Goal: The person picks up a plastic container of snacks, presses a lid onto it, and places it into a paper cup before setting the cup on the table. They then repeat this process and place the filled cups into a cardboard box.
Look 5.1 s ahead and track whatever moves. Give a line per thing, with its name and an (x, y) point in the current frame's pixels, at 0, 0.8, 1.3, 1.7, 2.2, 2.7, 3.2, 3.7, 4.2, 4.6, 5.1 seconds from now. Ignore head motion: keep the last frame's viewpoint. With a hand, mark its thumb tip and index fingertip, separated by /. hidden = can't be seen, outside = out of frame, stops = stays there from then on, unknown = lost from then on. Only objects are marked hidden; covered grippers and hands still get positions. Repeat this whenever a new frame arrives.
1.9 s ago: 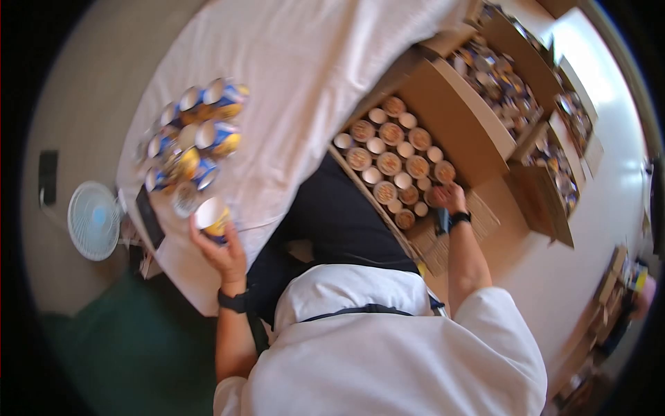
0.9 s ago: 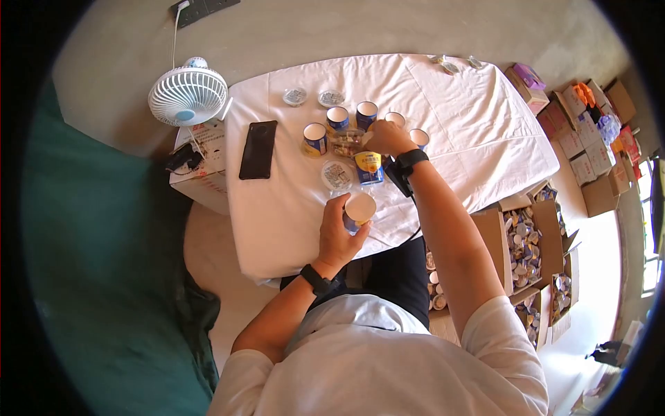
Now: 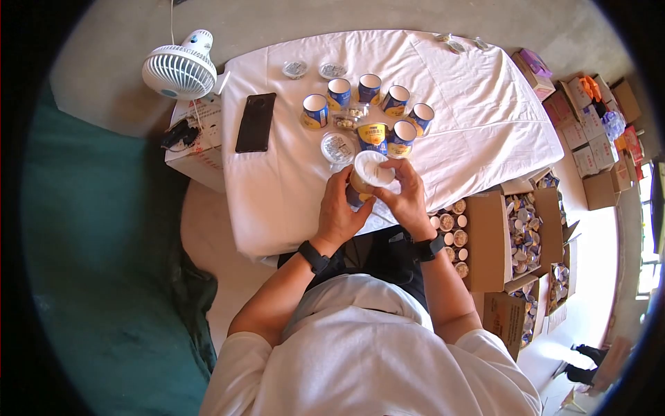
sealed pale plastic tub: (371, 173) (360, 184) (362, 185) (357, 184) (360, 183) (367, 182) (366, 182) (360, 190) (362, 183) hidden hidden
clear domed snack container: (338, 148) (338, 148) (338, 148) (338, 148) (338, 148) (338, 148) (338, 148) (339, 148) (385, 163) (362, 179) (366, 181)
small clear wrapped spoon: hidden (396, 173) (391, 168) (362, 183) (362, 185) (368, 182) (367, 182) (364, 183) (362, 184) hidden hidden
left hand: (373, 200)/(351, 165) (370, 198)/(359, 170) (370, 198)/(358, 168) (367, 201)/(346, 163) (368, 200)/(350, 164) (374, 201)/(367, 171) (371, 201)/(367, 171) (372, 200)/(365, 172) (373, 201)/(347, 163) (350, 186)/(347, 162) (351, 187)/(353, 164)
right hand: (371, 189)/(381, 168) (399, 177)/(402, 165) (398, 175)/(393, 175) (376, 192)/(379, 190) (375, 187)/(378, 190) (405, 140)/(414, 123) (397, 136)/(403, 124) (335, 150)/(336, 147) (400, 170)/(389, 157) (383, 186)/(377, 170) (382, 191)/(379, 170)

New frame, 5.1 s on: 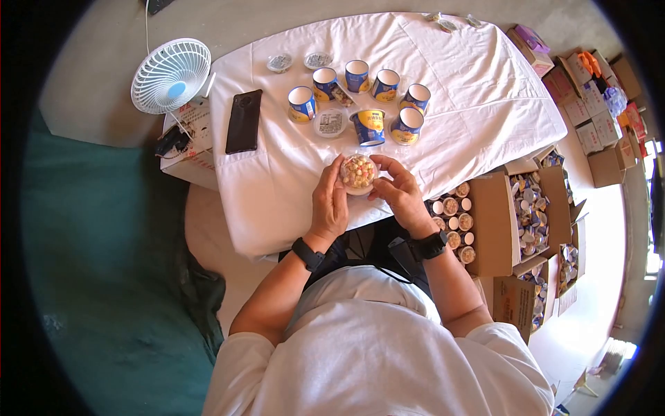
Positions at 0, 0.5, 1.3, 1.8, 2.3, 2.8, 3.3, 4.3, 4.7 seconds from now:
blue and yellow paper cup: (359, 186) (359, 185) (358, 207) (357, 205) (360, 196) (364, 196) (366, 197) (362, 201) (360, 201)
clear domed snack container: (359, 172) (360, 175) (358, 204) (357, 201) (362, 189) (366, 188) (369, 190) (363, 198) (361, 197)
left hand: (340, 180)/(341, 155) (336, 174)/(344, 157) (332, 180)/(339, 162) (331, 174)/(337, 163) (333, 172)/(338, 161) (332, 173)/(338, 160) (338, 180)/(341, 166) stops
right hand: (374, 182)/(370, 160) (375, 188)/(370, 162) (375, 175)/(363, 187) (371, 168)/(359, 184) (380, 163)/(362, 183) (385, 163)/(364, 181) (384, 164)/(364, 183) (380, 169)/(361, 188) (380, 172)/(360, 190)

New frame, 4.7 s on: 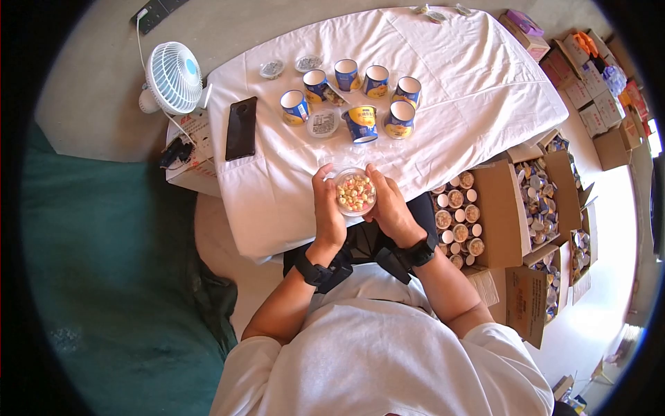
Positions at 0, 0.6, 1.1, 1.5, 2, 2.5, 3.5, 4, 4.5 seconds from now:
blue and yellow paper cup: (354, 197) (359, 199) (362, 198) (362, 198) (348, 191) (344, 192) (350, 190) (360, 189) (382, 187)
clear domed snack container: (355, 192) (360, 193) (365, 193) (365, 192) (367, 180) (370, 186) (378, 190) (388, 189) (402, 185)
left hand: (324, 181)/(332, 167) (334, 176)/(341, 167) (337, 177)/(343, 165) (335, 175)/(352, 170) (337, 174)/(350, 175) (348, 181)/(351, 175) (355, 183)/(353, 176) (366, 188)/(364, 177) (393, 201)/(363, 166)
right hand: (371, 166)/(354, 187) (372, 163)/(357, 184) (376, 163)/(360, 184) (378, 160)/(360, 182) (363, 197)/(367, 160) (356, 201)/(363, 169) (359, 213)/(367, 169) (371, 209)/(376, 169) (375, 202)/(392, 170)

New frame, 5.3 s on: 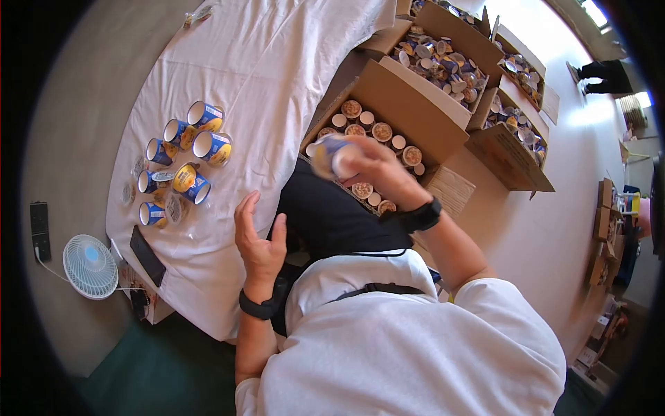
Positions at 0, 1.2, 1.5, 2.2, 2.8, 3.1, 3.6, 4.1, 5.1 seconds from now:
blue and yellow paper cup: (335, 158) (401, 171) (402, 170) hidden hidden hidden hidden hidden hidden
blue and yellow paper cup: (191, 183) (191, 183) (191, 183) (191, 183) (191, 183) (191, 183) (191, 183) (193, 198) (182, 275)
clear domed snack container: (175, 208) (175, 208) (175, 208) (175, 208) (175, 208) (169, 207) (199, 254) (197, 256) (179, 272)
left hand: (278, 215)/(258, 193) (262, 202)/(252, 195) (261, 205)/(250, 196) (209, 253)/(197, 249) (202, 260)/(189, 254) (200, 262)/(188, 256) (188, 265)/(179, 259) (183, 271)/(178, 261) (166, 286)/(155, 279)
right hand: (346, 157)/(337, 142) (400, 172)/(405, 173) (403, 181)/(401, 180) (182, 240)/(178, 229) (175, 235)/(171, 232) (171, 216)/(170, 215) (194, 262)/(184, 259) (187, 211)/(180, 191) (195, 234)/(190, 225)

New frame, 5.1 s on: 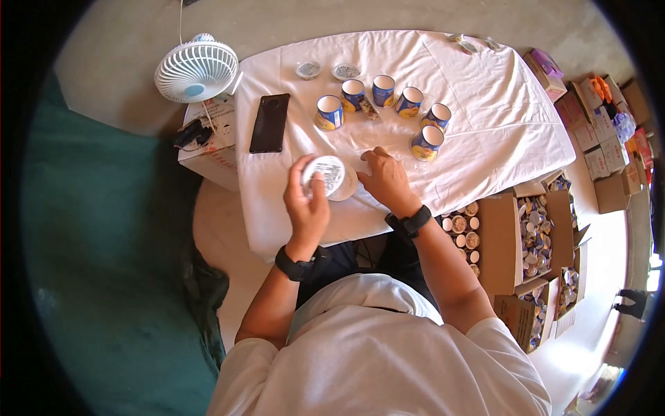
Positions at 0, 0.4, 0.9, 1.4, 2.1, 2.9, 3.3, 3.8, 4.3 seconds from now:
blue and yellow paper cup: (343, 183) (343, 183) (343, 183) (343, 183) (337, 190) (340, 193) (347, 194) (371, 202) (370, 202)
clear domed snack container: (323, 176) (300, 167) (296, 169) (320, 165) (339, 177) (339, 183) (345, 197) (371, 204) (372, 203)
small clear wrapped spoon: (364, 158) (363, 158) (336, 178) hidden hidden hidden hidden hidden hidden
left hand: (318, 173)/(313, 157) (298, 171)/(287, 155) (292, 173)/(275, 157) (316, 169)/(302, 148) (341, 197)/(333, 161) (317, 179)/(331, 171) (320, 179)/(334, 170) (346, 187)/(350, 178) (346, 187)/(350, 179)
right hand: (361, 171)/(367, 161) (375, 160)/(370, 158) (346, 179)/(346, 172) (362, 147)/(344, 157) (348, 190)/(349, 163) (356, 194)/(348, 166) (371, 198)/(362, 172) (389, 177)/(374, 186) (387, 175)/(378, 193)

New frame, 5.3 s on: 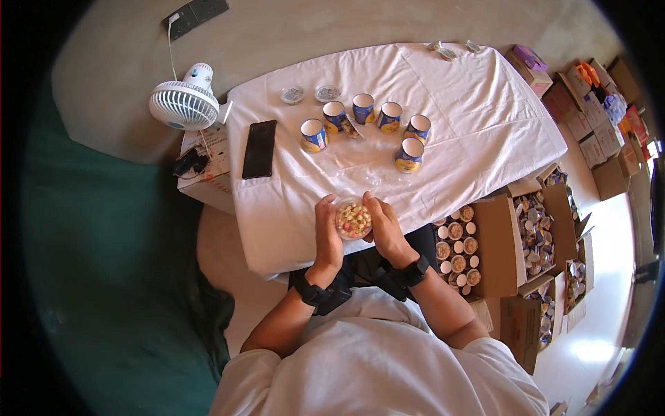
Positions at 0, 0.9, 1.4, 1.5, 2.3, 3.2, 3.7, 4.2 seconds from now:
blue and yellow paper cup: (352, 220) (357, 221) (356, 224) (361, 229) (373, 229) (364, 219) stops
clear domed snack container: (352, 219) (357, 220) (356, 222) (361, 227) (373, 226) (383, 216) (389, 218) (390, 220)
left hand: (326, 206)/(334, 196) (331, 204)/(339, 195) (335, 203)/(341, 193) (342, 200)/(345, 193) (354, 198)/(360, 196) (358, 205)/(366, 202) (362, 205)/(367, 205) (366, 208)/(367, 202)
right hand: (367, 193)/(354, 213) (372, 195)/(357, 214) (370, 196)/(360, 217) (370, 195)/(362, 217) (385, 196)/(370, 214) (384, 219)/(388, 202) (374, 234)/(385, 195) (378, 236)/(387, 197)

